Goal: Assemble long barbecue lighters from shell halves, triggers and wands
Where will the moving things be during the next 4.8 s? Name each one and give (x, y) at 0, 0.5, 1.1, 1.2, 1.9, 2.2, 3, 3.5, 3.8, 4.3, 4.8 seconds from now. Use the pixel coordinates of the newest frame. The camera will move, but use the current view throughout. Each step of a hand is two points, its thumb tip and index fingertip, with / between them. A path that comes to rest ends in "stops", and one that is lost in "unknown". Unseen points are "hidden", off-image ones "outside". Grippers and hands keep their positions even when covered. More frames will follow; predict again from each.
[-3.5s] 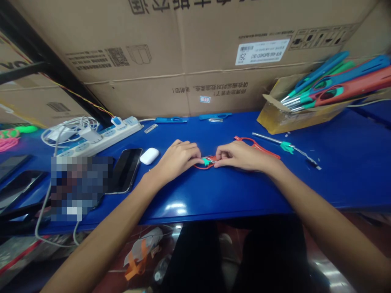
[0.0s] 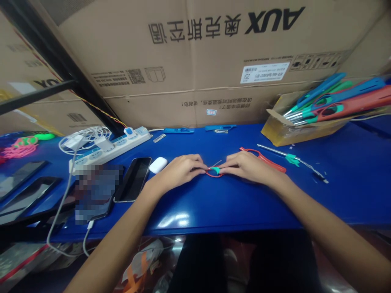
small clear gas cartridge: (159, 138) (169, 140) (180, 142) (187, 141) (213, 150) (216, 149) (220, 156) (223, 156) (224, 156) (220, 150) (222, 149)
left hand: (206, 172)/(210, 171) (170, 141)/(166, 135) (176, 144)/(179, 140) (183, 145)/(186, 141) (217, 157)/(215, 152) (220, 154)/(220, 153) (219, 154)/(218, 158) (221, 152)/(219, 156) (223, 154)/(219, 155) (222, 153)/(220, 151) (222, 151)/(226, 149)
right hand: (220, 171)/(215, 173) (232, 150)/(230, 154) (290, 145)/(297, 147) (286, 146)/(292, 146) (238, 145)/(243, 147) (227, 150)/(222, 149) (225, 155)/(224, 157) (227, 155)/(226, 157) (227, 155)/(227, 159) (233, 146)/(224, 148) (225, 154)/(214, 145)

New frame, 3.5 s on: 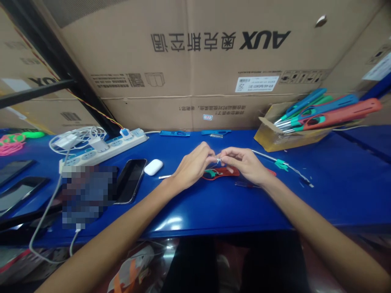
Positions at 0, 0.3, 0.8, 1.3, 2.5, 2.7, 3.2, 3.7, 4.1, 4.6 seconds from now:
small clear gas cartridge: (217, 160) (218, 160) (215, 154) (216, 152) (225, 167) stops
left hand: (215, 156)/(214, 160) (217, 158)/(214, 158) (216, 157)/(215, 155) (217, 155)/(220, 153) (214, 167)/(213, 170) stops
right hand: (221, 159)/(220, 161) (221, 159)/(221, 162) (227, 150)/(219, 152) (219, 157)/(209, 149) (223, 170)/(219, 170) (222, 171)/(218, 170) (221, 170)/(217, 169) stops

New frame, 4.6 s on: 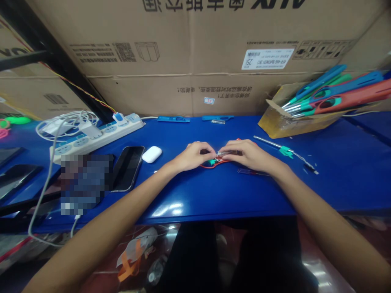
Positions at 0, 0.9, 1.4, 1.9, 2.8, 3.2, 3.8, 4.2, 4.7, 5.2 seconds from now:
small clear gas cartridge: (227, 154) (224, 155) (225, 154) (223, 155) (224, 156) (224, 158) (222, 159) stops
left hand: (216, 155)/(216, 159) (215, 156)/(215, 159) (215, 162)/(215, 155) (210, 172)/(205, 160) (209, 173)/(204, 162) (209, 170)/(208, 161) stops
right hand: (223, 157)/(216, 157) (222, 158)/(215, 157) (222, 158)/(216, 153) (221, 158)/(218, 158) (221, 158)/(217, 159) (221, 160)/(217, 161) (223, 160)/(214, 160) (226, 159)/(213, 163) (227, 160)/(213, 164) (223, 163)/(217, 163)

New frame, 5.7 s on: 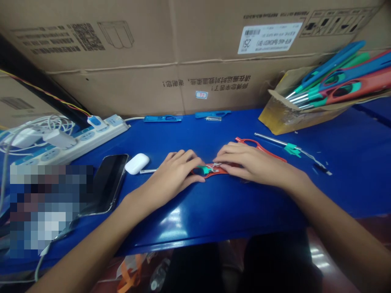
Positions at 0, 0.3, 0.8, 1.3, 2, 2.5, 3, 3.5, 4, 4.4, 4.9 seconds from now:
small clear gas cartridge: (219, 166) (219, 167) (219, 167) (219, 167) (218, 168) (218, 169) (217, 169) (217, 169) (219, 166) (228, 164) (228, 165)
left hand: (206, 180)/(205, 169) (206, 180)/(205, 169) (206, 180)/(205, 169) (207, 180)/(206, 169) (206, 180)/(205, 169) (206, 180)/(205, 170) (207, 180)/(205, 169) (206, 180)/(205, 170) (204, 178)/(199, 168) (198, 176)/(195, 165) (192, 167)/(190, 168)
right hand: (220, 169)/(213, 167) (221, 167)/(211, 168) (220, 169)/(210, 169) (223, 170)/(212, 169) (221, 171)/(210, 170) (222, 172)/(212, 171) (222, 173)/(214, 173) (221, 171)/(213, 172) (224, 168)/(213, 170) (229, 155)/(218, 149) (224, 161)/(221, 160)

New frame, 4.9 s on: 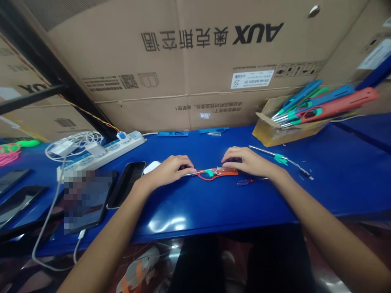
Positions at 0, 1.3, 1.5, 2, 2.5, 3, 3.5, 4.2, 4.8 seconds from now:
red lighter shell half: (256, 158) (256, 158) (256, 158) (256, 158) (256, 158) (256, 158) (241, 154) (218, 148) (216, 157)
left hand: (198, 171)/(196, 173) (217, 179)/(218, 173) (216, 179)/(218, 173) (215, 178)/(218, 174) (214, 175)/(212, 159) (194, 155)/(194, 149) (189, 153)/(192, 152) (196, 155)/(199, 141) (197, 154)/(199, 151)
right hand: (223, 166)/(221, 166) (221, 169)/(218, 171) (221, 170)/(217, 172) (221, 170)/(218, 173) (220, 170)/(220, 172) (221, 169)/(222, 172) (233, 142)/(229, 143) (214, 144)/(208, 146) (215, 167)/(208, 154)

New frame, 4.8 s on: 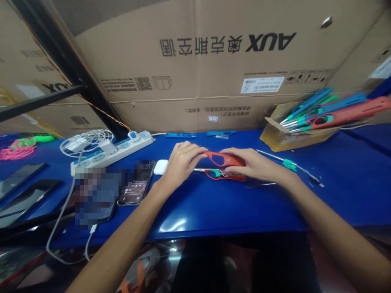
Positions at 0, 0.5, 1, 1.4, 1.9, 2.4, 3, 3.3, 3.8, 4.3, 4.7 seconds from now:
red lighter shell half: (227, 160) (237, 156) (232, 160) (226, 162) (221, 166) (222, 167) (228, 170) stops
left hand: (207, 155)/(208, 152) (216, 179)/(214, 167) (215, 182)/(211, 172) (216, 183)/(212, 172) (216, 183)/(216, 170) (216, 183)/(211, 172) (207, 171)/(207, 168) stops
right hand: (225, 169)/(218, 156) (239, 162)/(235, 154) (237, 166)/(231, 158) (231, 170)/(227, 163) (225, 173)/(220, 169) (225, 175)/(221, 169) (231, 177)/(226, 170) (231, 178)/(226, 170) (230, 177)/(224, 171) stops

